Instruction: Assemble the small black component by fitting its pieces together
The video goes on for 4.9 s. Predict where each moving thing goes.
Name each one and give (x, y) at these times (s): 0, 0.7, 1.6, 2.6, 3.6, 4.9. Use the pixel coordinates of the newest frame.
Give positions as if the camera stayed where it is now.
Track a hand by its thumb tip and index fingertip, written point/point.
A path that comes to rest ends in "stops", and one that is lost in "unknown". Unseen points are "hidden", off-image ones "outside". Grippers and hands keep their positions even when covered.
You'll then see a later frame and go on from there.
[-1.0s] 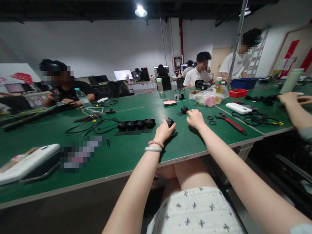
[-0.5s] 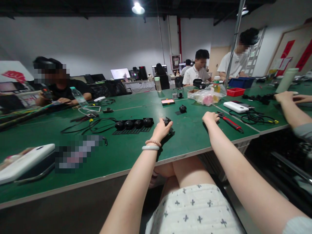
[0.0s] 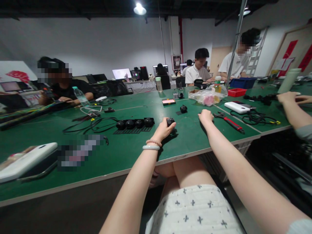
left hand: (175, 123)/(170, 120) (176, 124)/(170, 121) (177, 126)/(172, 123) (179, 129)/(173, 124) (179, 127)/(173, 121) (180, 129)/(174, 122)

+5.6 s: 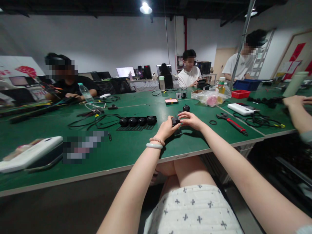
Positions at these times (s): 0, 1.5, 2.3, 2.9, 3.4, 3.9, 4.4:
right hand: (181, 121)/(179, 116) (182, 115)/(181, 121) (179, 120)/(179, 121) (182, 115)/(181, 126) (181, 121)/(177, 115) (180, 124)/(175, 116) (179, 123)/(176, 116)

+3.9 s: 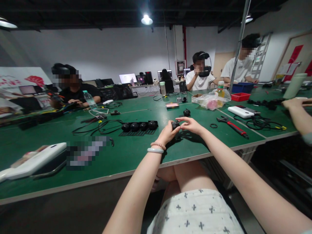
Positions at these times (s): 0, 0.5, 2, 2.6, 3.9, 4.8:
left hand: (180, 128)/(176, 124) (180, 128)/(175, 125) (185, 133)/(180, 125) (184, 131)/(178, 123) (180, 128)/(175, 126) (183, 133)/(177, 126)
right hand: (181, 128)/(176, 120) (180, 127)/(177, 120) (182, 121)/(186, 133) (184, 119)/(184, 126) (179, 129)/(177, 122) (180, 122)/(182, 131)

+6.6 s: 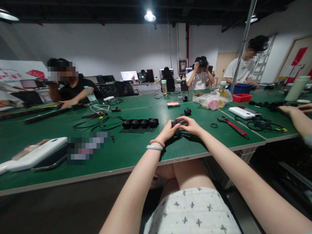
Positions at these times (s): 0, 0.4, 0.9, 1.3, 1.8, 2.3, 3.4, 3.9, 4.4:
small black round component: (175, 124) (175, 123) (174, 124) (175, 124) (176, 125) (178, 126) (181, 125) (174, 122) (174, 123)
left hand: (179, 125)/(176, 125) (180, 124)/(177, 125) (180, 125)/(176, 125) (180, 126)/(176, 126) (182, 129)/(176, 125) (183, 131)/(177, 125) (186, 132)/(181, 123) (179, 125)/(175, 122) (180, 124)/(176, 124)
right hand: (181, 127)/(177, 120) (181, 127)/(177, 120) (181, 127)/(177, 121) (180, 127)/(177, 122) (180, 124)/(179, 125) (181, 121)/(182, 127) (183, 121)/(186, 130) (181, 125)/(179, 118) (180, 127)/(178, 120)

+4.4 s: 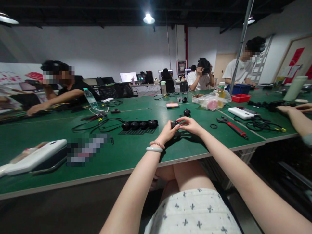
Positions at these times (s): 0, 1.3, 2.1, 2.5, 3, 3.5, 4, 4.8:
small black round component: (174, 124) (178, 127) (180, 127) (175, 124) stops
left hand: (179, 126)/(176, 125) (183, 132)/(177, 124) (185, 133)/(180, 124) (180, 127)/(175, 122) (180, 127)/(177, 126) (181, 128)/(176, 125) stops
right hand: (180, 128)/(177, 121) (180, 123)/(180, 125) (181, 121)/(183, 128) (182, 123)/(181, 119) (180, 128)/(177, 122) stops

